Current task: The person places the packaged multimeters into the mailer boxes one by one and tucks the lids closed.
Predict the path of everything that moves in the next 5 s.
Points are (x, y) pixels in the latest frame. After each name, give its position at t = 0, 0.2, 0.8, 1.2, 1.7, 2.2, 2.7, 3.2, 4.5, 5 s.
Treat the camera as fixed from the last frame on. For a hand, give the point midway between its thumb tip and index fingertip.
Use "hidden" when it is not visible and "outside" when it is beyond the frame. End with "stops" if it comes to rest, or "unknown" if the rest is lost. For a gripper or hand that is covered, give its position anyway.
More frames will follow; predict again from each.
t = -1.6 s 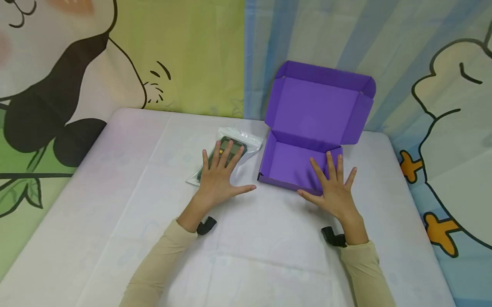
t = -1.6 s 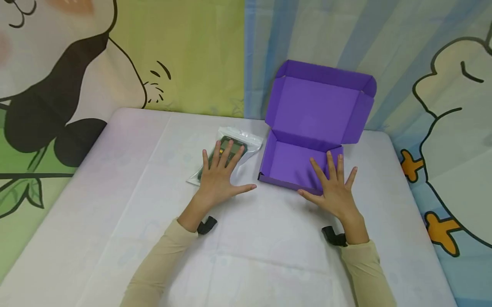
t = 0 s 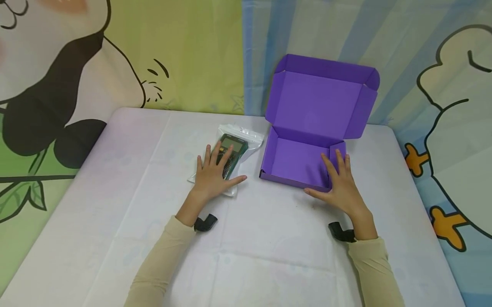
green multimeter in plastic bag: (226, 156) (226, 156) (226, 156) (226, 156) (227, 156) (226, 156) (222, 152) (228, 152) (253, 162) (259, 162)
left hand: (236, 161) (234, 160) (230, 156) (230, 157) (228, 156) (228, 157) (225, 153) (229, 154) (256, 167) (263, 167)
right hand: (315, 173) (319, 173) (326, 175) (327, 177) unknown

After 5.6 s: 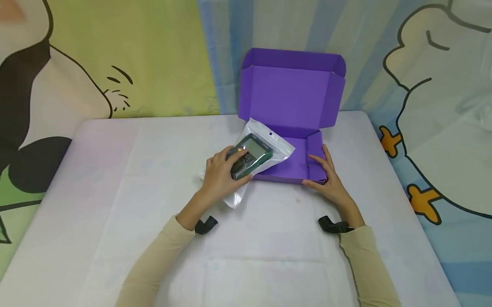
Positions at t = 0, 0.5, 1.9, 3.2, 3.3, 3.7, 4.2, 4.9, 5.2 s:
green multimeter in plastic bag: (245, 159) (255, 157) (274, 157) (284, 157) (285, 157) (285, 156) (284, 156) (284, 157) (281, 158)
left hand: (247, 163) (256, 161) (279, 162) (284, 159) (284, 159) unknown

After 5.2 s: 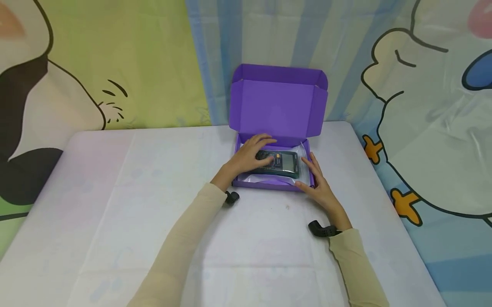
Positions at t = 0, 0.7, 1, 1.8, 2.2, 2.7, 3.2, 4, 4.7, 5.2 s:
purple mailer box: (275, 136) (275, 136) (274, 138) (274, 138) (275, 139) (275, 140) (275, 142) (275, 148) (275, 153) (275, 156)
left hand: (273, 150) (248, 127) (234, 113) (238, 115) (239, 115) (236, 116) (232, 114) (230, 118) (227, 125) (228, 129)
right hand: (298, 172) (314, 146) (322, 123) (320, 115) (317, 117) (320, 118) (330, 117) (323, 122) (328, 130) (324, 133)

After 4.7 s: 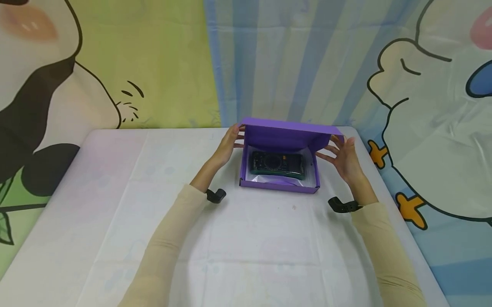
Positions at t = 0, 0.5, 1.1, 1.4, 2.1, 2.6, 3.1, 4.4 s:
purple mailer box: (283, 153) (283, 156) (281, 160) (281, 160) (281, 161) (280, 161) (280, 161) (279, 165)
left hand: (239, 125) (240, 130) (244, 137) (244, 140) (245, 151) (245, 160) (242, 171) (240, 177)
right hand: (335, 132) (331, 135) (328, 144) (328, 147) (326, 156) (324, 160) (321, 168) (318, 177)

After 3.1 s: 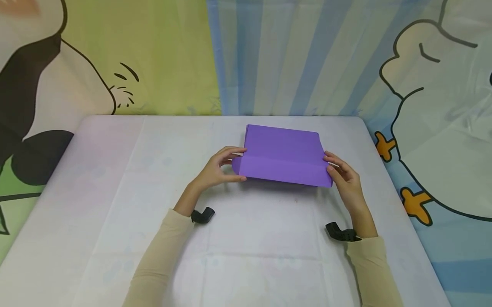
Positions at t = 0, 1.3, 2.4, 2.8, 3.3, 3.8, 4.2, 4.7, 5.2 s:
left hand: (243, 165) (240, 171) (242, 175) stops
right hand: (326, 163) (322, 171) (323, 177) (323, 177) (323, 178) (320, 190) stops

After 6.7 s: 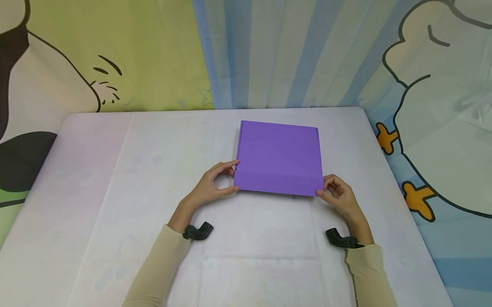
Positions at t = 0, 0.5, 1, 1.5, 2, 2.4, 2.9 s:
right hand: (321, 192) (318, 181) stops

